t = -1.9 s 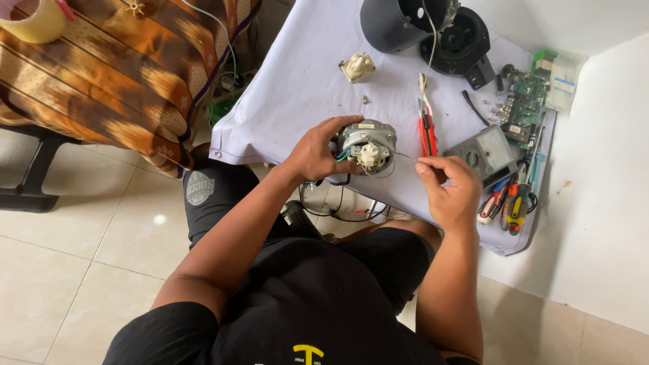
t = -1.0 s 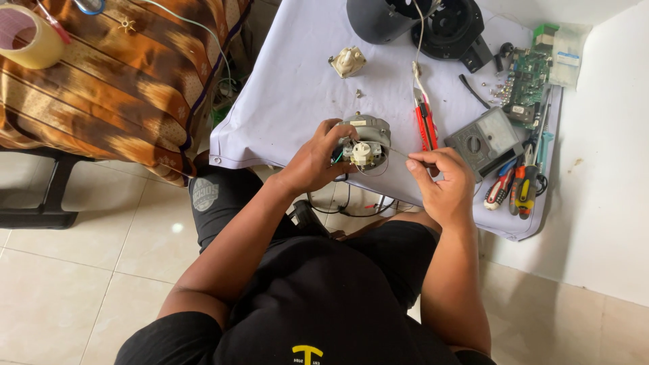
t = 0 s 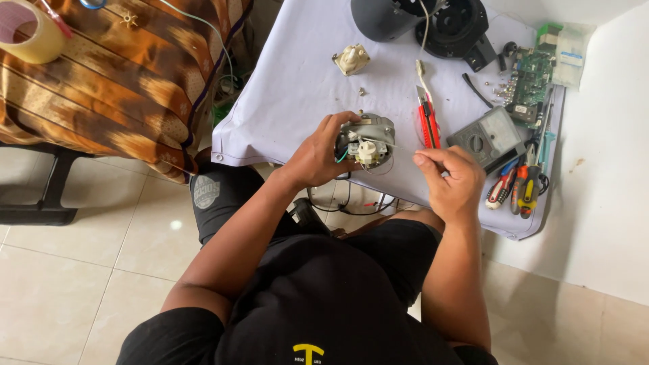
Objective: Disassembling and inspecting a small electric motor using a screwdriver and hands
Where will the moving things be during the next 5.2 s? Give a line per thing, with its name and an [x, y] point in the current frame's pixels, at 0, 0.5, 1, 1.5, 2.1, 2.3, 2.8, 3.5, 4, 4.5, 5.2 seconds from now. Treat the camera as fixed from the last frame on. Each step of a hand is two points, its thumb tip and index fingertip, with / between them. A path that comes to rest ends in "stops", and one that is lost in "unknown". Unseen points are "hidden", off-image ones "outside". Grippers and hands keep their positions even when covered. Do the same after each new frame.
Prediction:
cream plastic gear assembly: [351, 59] [351, 59] [351, 59] [351, 59] [351, 59] [351, 59] [351, 59] [351, 59] [351, 59] [351, 59] [360, 144]
thin grey wire: [403, 149] [412, 153] [413, 154] [408, 155] [416, 151] [416, 151] [409, 119] [391, 118] [408, 128] stops
left hand: [360, 166]/[356, 116] [360, 166]/[355, 117] [362, 167]/[360, 118] [361, 166]/[360, 119] [365, 161]/[349, 115] [374, 155]/[352, 110] [384, 162]/[371, 111] [363, 165]/[365, 132] [359, 170]/[344, 118] [355, 89]/[349, 61] [378, 159]/[366, 119]
right hand: [421, 153]/[422, 152] [433, 157]/[436, 156] [435, 158]/[437, 156] [428, 160]/[431, 156] [444, 159]/[460, 144] [441, 174]/[449, 165] [406, 161]/[414, 127] [399, 170]/[381, 132] [410, 195]/[416, 174] [431, 254]/[432, 241] [419, 237]/[425, 219]

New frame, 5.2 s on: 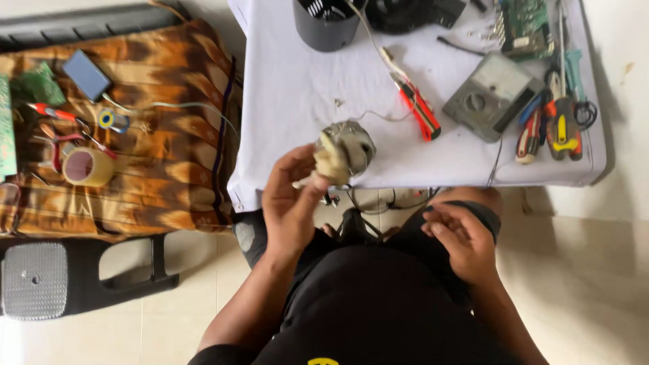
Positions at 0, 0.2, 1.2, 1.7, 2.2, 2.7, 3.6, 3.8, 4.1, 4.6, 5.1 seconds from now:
cream plastic gear assembly: [330, 162] [405, 203] [426, 164] [421, 181] [387, 175] [383, 168] [378, 166] [378, 165] [374, 170] [372, 172] [366, 166]
left hand: [328, 179]/[309, 145] [395, 225]/[382, 196] [353, 178]/[347, 178] [341, 176]/[336, 177] [348, 167]/[337, 167] [354, 178]/[350, 175] [351, 179]/[348, 174] [352, 178]/[347, 174] [352, 175]/[348, 171] [354, 175]/[350, 170] [348, 169]/[349, 161]
right hand: [433, 229]/[434, 208] [417, 241]/[421, 184] [408, 172]/[438, 148] [407, 197]/[434, 160] [375, 194]/[399, 160] [372, 186]/[393, 152] [371, 185]/[394, 152] [374, 181]/[391, 151] [364, 189]/[386, 160] [357, 184]/[387, 162] [356, 178]/[387, 157]

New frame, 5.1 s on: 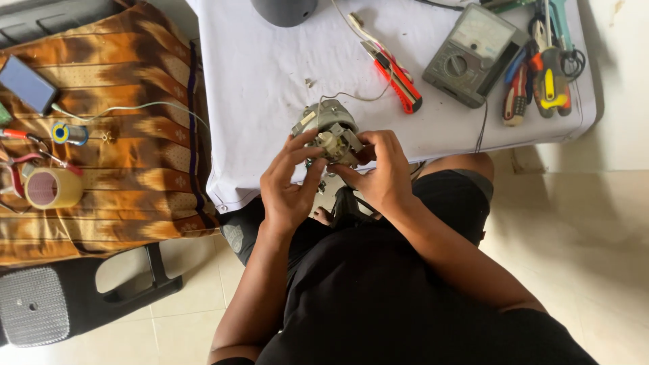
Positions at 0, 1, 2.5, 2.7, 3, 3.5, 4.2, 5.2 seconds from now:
grey metal electric motor: [326, 127] [327, 129] [320, 132] [331, 140] [335, 129] [336, 125] [313, 125] [325, 131]
cream plastic gear assembly: [343, 148] [362, 126] hidden [371, 107] [361, 126] [359, 130] [325, 142] [344, 144]
left hand: [320, 158]/[318, 150] [329, 162]/[288, 119] [319, 180]/[298, 116] [334, 199]/[291, 117] [347, 173]/[297, 115] [356, 167]/[304, 106] [336, 170]/[285, 103] [350, 169]/[296, 110]
right hand: [332, 164]/[361, 138] [354, 153]/[378, 120] unknown

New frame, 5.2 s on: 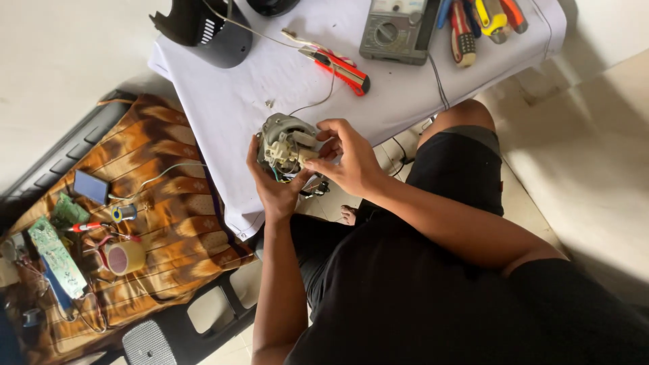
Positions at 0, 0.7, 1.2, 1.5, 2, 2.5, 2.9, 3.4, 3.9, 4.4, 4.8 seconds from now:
long screwdriver with black and yellow handle: [489, 14] [489, 14] [489, 14] [489, 14] outside [553, 5] [457, 122] [460, 143] [434, 181] [407, 208] [440, 211]
small metal screw: [270, 103] [270, 103] [270, 103] [270, 103] [270, 103] [270, 103] [270, 103] [271, 140] [272, 179] [273, 220] [286, 213]
left hand: [312, 170]/[248, 137] [313, 172]/[251, 155] [312, 171]/[254, 157] [310, 168]/[253, 152] [312, 174]/[243, 160] [306, 197]/[240, 171] [240, 115]/[249, 106] [262, 103]/[268, 102] [221, 192]/[222, 189] [262, 223]/[267, 215] [279, 213]/[282, 215]
right hand: [309, 165]/[322, 126] [324, 158]/[328, 134] [355, 146]/[354, 139] [360, 127]/[364, 120] [461, 39]/outside [554, 90]/[584, 66] [438, 152]/[436, 132] [443, 169]/[440, 152] [430, 196]/[425, 177] [404, 221]/[397, 204] [443, 227]/[432, 203]

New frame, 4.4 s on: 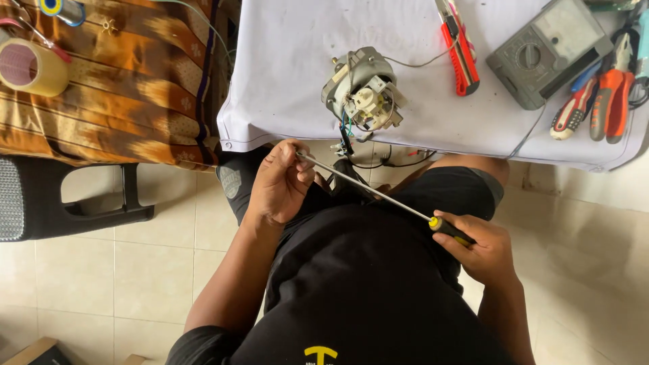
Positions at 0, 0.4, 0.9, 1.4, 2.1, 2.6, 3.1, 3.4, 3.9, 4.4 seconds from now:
long screwdriver with black and yellow handle: [437, 223] [458, 240] [527, 231] [572, 290] [583, 271] [568, 260] [544, 247] [543, 240] [529, 243] [543, 237]
small metal screw: [302, 154] [332, 159] [343, 153] [400, 145] hidden hidden hidden hidden hidden hidden
left hand: [290, 149]/[300, 143] [328, 155]/[329, 158] [337, 150]/[343, 152] [391, 160]/[394, 153] [413, 137]/[388, 40] [404, 121]/[388, 50] [405, 121]/[383, 50] [406, 121]/[385, 47] [411, 121]/[394, 43] [409, 123]/[391, 45]
right hand: [435, 235]/[440, 217] [460, 258]/[462, 232] [532, 281]/[593, 239] [524, 266]/[548, 267] [528, 244]/[563, 244] [518, 231]/[543, 232] [510, 207]/[522, 212] [502, 198]/[527, 203] [488, 197]/[512, 192] [496, 203]/[518, 186]

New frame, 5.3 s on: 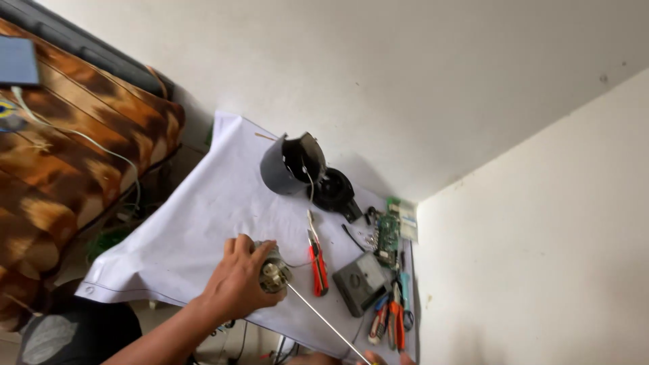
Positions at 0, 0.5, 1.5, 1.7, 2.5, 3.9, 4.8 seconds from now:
grey metal electric motor: [268, 269] [251, 270] [262, 274] stops
cream plastic gear assembly: [280, 275] [262, 275] [270, 285] stops
long screwdriver with black and yellow handle: [316, 330] [308, 316] outside outside outside outside outside
left hand: [285, 297]/[275, 241] [260, 299]/[256, 241] [274, 301]/[265, 245] stops

